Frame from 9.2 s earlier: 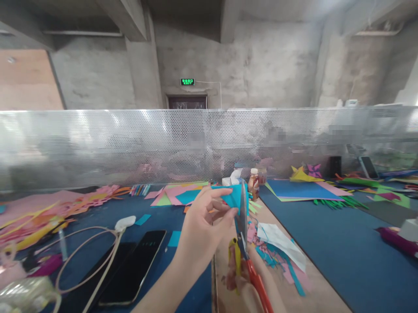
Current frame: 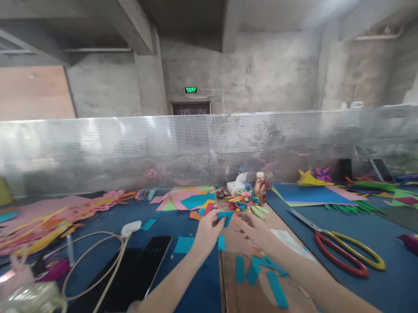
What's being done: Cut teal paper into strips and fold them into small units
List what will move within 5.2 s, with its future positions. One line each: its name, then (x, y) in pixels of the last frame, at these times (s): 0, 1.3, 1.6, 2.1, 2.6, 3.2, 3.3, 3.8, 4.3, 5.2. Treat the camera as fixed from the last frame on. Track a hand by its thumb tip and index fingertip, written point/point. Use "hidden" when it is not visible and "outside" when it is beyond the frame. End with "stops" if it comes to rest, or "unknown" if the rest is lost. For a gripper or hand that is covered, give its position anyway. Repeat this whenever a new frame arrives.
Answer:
teal paper piece: (225, 216) (224, 223) (227, 219) (227, 219) (227, 219) (227, 219) (227, 219) (227, 220) (228, 222) (229, 225)
left hand: (227, 218)/(228, 213) (224, 222)/(228, 216) (231, 225)/(231, 217) (231, 224)/(229, 218) (231, 223)/(229, 219) (230, 223)/(230, 220) (231, 223)/(229, 220) (230, 223)/(229, 220) (233, 225)/(232, 222) (236, 228)/(235, 225)
right hand: (240, 218)/(237, 217) (232, 225)/(227, 221) (234, 221)/(229, 219) (233, 222)/(230, 218) (233, 222)/(229, 219) (233, 222)/(229, 220) (233, 222)/(229, 221) (232, 222)/(230, 221) stops

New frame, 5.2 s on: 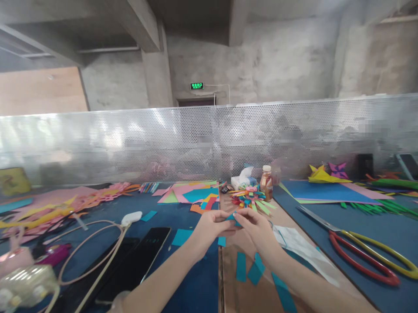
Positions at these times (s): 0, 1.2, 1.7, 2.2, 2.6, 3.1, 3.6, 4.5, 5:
left hand: (238, 220)/(238, 218) (230, 216)/(232, 216) (230, 216)/(232, 215) (231, 214)/(231, 214) (230, 215)/(230, 214) (229, 216)/(229, 215) (229, 215)/(229, 217) (231, 216)/(229, 218) (231, 218)/(228, 220)
right hand: (235, 214)/(234, 216) (230, 218)/(229, 221) (232, 216)/(235, 227) (236, 213)/(232, 224) (234, 215)/(233, 223) (234, 216)/(232, 226) (229, 220)/(233, 229) (227, 222)/(233, 235) (225, 227)/(232, 237)

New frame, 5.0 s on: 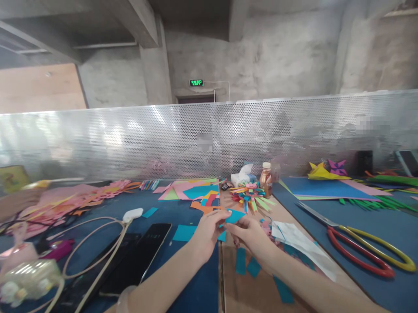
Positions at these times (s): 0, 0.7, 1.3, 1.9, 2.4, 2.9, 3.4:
left hand: (231, 214)/(228, 215) (231, 214)/(230, 216) (231, 214)/(230, 216) (231, 213)/(228, 217) (231, 210)/(230, 214) (235, 205)/(239, 224) (239, 217)/(238, 219)
right hand: (225, 223)/(232, 233) (224, 223)/(229, 234) (224, 224)/(229, 232) (224, 225)/(226, 231) (225, 224)/(231, 233) (246, 213)/(242, 216) (241, 209)/(238, 206)

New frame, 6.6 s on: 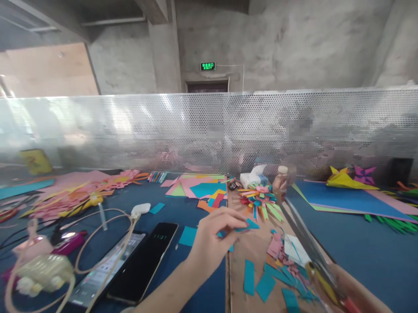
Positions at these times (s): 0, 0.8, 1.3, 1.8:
teal paper piece: (250, 225) (264, 234) (270, 238) hidden
left hand: (243, 229)/(249, 229) (244, 262)/(267, 251) (251, 278)/(277, 259) outside

